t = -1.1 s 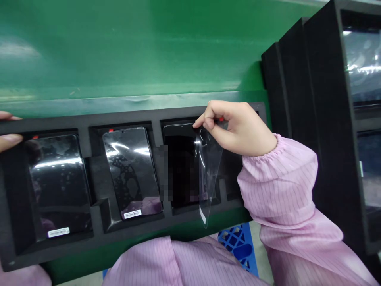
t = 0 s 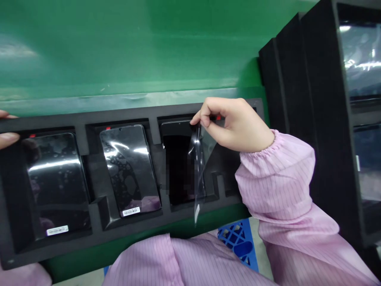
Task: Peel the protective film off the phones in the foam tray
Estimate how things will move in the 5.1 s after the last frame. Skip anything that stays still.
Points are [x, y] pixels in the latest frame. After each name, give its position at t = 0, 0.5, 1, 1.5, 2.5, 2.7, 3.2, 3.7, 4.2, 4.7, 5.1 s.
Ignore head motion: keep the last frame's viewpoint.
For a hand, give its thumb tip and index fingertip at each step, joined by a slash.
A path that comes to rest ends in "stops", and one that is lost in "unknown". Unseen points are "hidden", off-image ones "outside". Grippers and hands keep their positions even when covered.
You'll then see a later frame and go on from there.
clear protective film with red tab and white label: [202, 165] [189, 173] [184, 166] [193, 164] [184, 161] stops
right hand: [209, 125]/[208, 130] [202, 125]/[197, 130] [196, 120]/[192, 121] [195, 123]/[193, 124] [189, 137]/[190, 130] [191, 138]/[196, 138] [190, 135]/[194, 137] [191, 137]/[192, 139] stops

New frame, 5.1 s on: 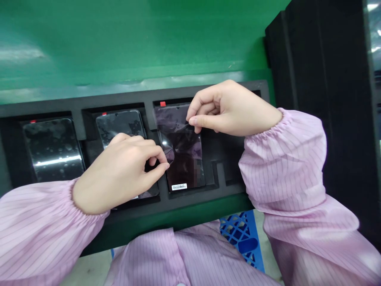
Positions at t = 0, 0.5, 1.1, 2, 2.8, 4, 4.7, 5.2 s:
clear protective film with red tab and white label: [180, 148] [180, 147] [184, 150] [198, 159] [193, 164] [168, 149] [169, 134] [165, 142]
black smartphone: [181, 149] [181, 149] [181, 149] [198, 158] [191, 151] [167, 147] [169, 137] [160, 142]
left hand: [166, 163]/[161, 169] [169, 162]/[153, 169] [168, 152]/[161, 146] [193, 176]/[194, 132] [189, 172]/[196, 131] [138, 127]/[191, 118] [140, 106]/[194, 125] [136, 104]/[192, 136]
right hand: [190, 123]/[190, 125] [188, 125]/[189, 124] [193, 125]/[198, 117] [185, 121]/[175, 99] [209, 103]/[218, 106] unknown

